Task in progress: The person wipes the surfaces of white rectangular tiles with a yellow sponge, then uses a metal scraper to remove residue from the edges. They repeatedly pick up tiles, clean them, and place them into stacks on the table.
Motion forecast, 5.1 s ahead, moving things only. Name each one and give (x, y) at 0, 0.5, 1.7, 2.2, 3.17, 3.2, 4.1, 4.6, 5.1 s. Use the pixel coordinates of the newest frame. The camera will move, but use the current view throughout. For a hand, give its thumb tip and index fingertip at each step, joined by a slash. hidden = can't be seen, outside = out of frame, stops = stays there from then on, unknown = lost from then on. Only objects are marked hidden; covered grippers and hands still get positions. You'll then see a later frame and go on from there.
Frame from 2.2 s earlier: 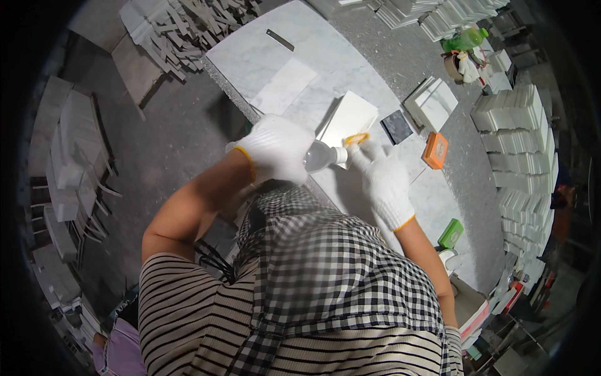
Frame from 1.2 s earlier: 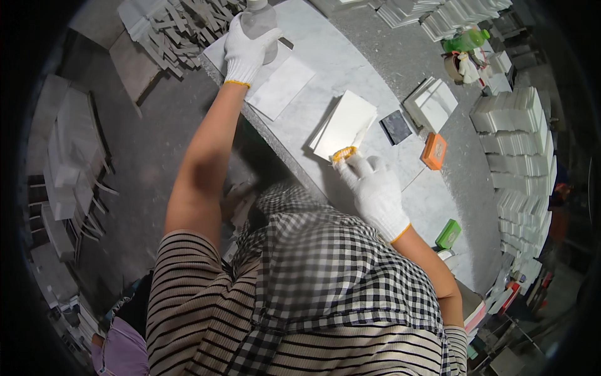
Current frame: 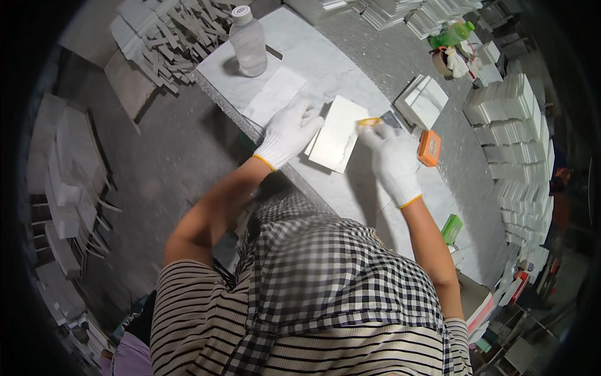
white wiping rag with yellow cuff: (371, 125) (421, 175) (419, 188) stops
small stack of white rectangular tiles: (337, 133) (340, 132) (358, 140) (373, 143) (404, 183) (404, 184) (399, 186) (386, 181) (390, 183)
left hand: (320, 122)/(310, 108) (335, 130)/(317, 134) (350, 128)/(338, 126) (342, 125)/(342, 127) (358, 196)/(371, 153) (357, 197)/(372, 152) (356, 193)/(357, 164) (332, 174)/(350, 139) (335, 172)/(355, 142)
right hand: (378, 145)/(366, 129) (392, 179)/(399, 164) (353, 152)/(335, 156) (369, 151)/(353, 151) (408, 169)/(394, 151) (409, 169)/(394, 151) (427, 192)/(420, 179) (424, 273)/(429, 268) (422, 285)/(426, 285)

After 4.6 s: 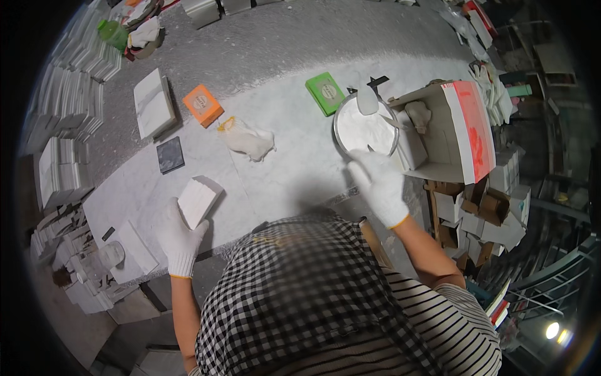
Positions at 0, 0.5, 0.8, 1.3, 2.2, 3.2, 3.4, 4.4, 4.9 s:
flat metal scraper blade: (371, 149) (374, 153) (383, 139) (220, 180) (213, 188) (211, 199) (209, 200) (227, 140) (321, 136)
right hand: (352, 167)/(352, 155) (381, 161)/(387, 153) (393, 151)/(394, 145) (233, 172)/(234, 169) (222, 177)/(222, 174) (215, 186)/(208, 186) (214, 188)/(205, 191) (242, 137)/(233, 130) (337, 127)/(335, 127)

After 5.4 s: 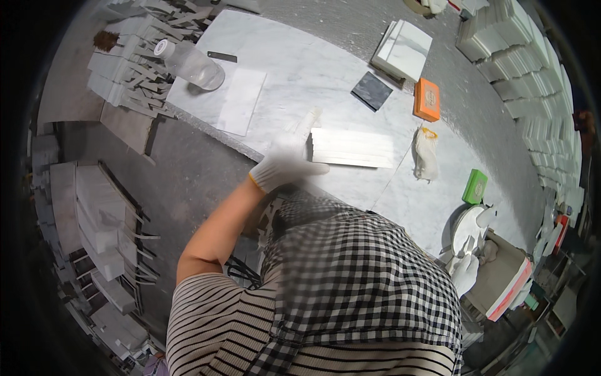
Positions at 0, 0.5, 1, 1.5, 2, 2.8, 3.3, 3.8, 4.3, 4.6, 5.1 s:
small stack of white rectangular tiles: (351, 149) (351, 149) (351, 149) (367, 146) (394, 151) (377, 161) (415, 153) (491, 154) (532, 162) (535, 151) (531, 129)
left hand: (322, 169)/(315, 110) (323, 164)/(317, 116) (321, 169)/(319, 110) (357, 162)/(359, 129) (380, 181)/(371, 127) (363, 186)/(367, 138) (390, 140)/(389, 130) (480, 142)/(468, 135) (491, 167)/(482, 144) (456, 169)/(458, 147) (455, 166)/(457, 147)
right hand: (468, 255)/(466, 255) (469, 231)/(482, 215) (406, 184)/(417, 161) (392, 191)/(397, 172) (384, 177)/(391, 138) (372, 182)/(388, 141) (415, 171)/(428, 144) (479, 173)/(468, 156) (524, 178)/(518, 166) (530, 161)/(526, 155) (526, 133)/(522, 129)

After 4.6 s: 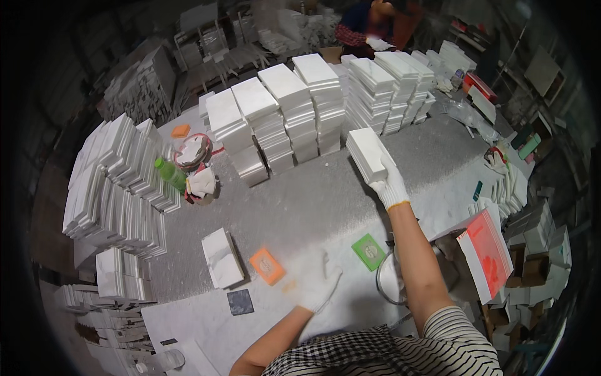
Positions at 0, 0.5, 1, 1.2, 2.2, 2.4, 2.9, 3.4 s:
small stack of white rectangular tiles: (369, 154) (356, 135) (353, 132) (348, 133) (350, 132) (350, 132) hidden hidden
left hand: (339, 268)/(325, 252) (336, 267)/(323, 254) (336, 267)/(325, 255) (336, 266)/(324, 255) (336, 285)/(328, 269) (325, 310)/(316, 295) (293, 345)/(287, 331) outside
right hand: (382, 156)/(378, 153) (362, 135)/(360, 134) (354, 127)/(351, 129) (351, 127)/(347, 131) (308, 187)/(314, 190) (286, 206)/(290, 209) (252, 307)/(254, 302) (237, 364)/(237, 358)

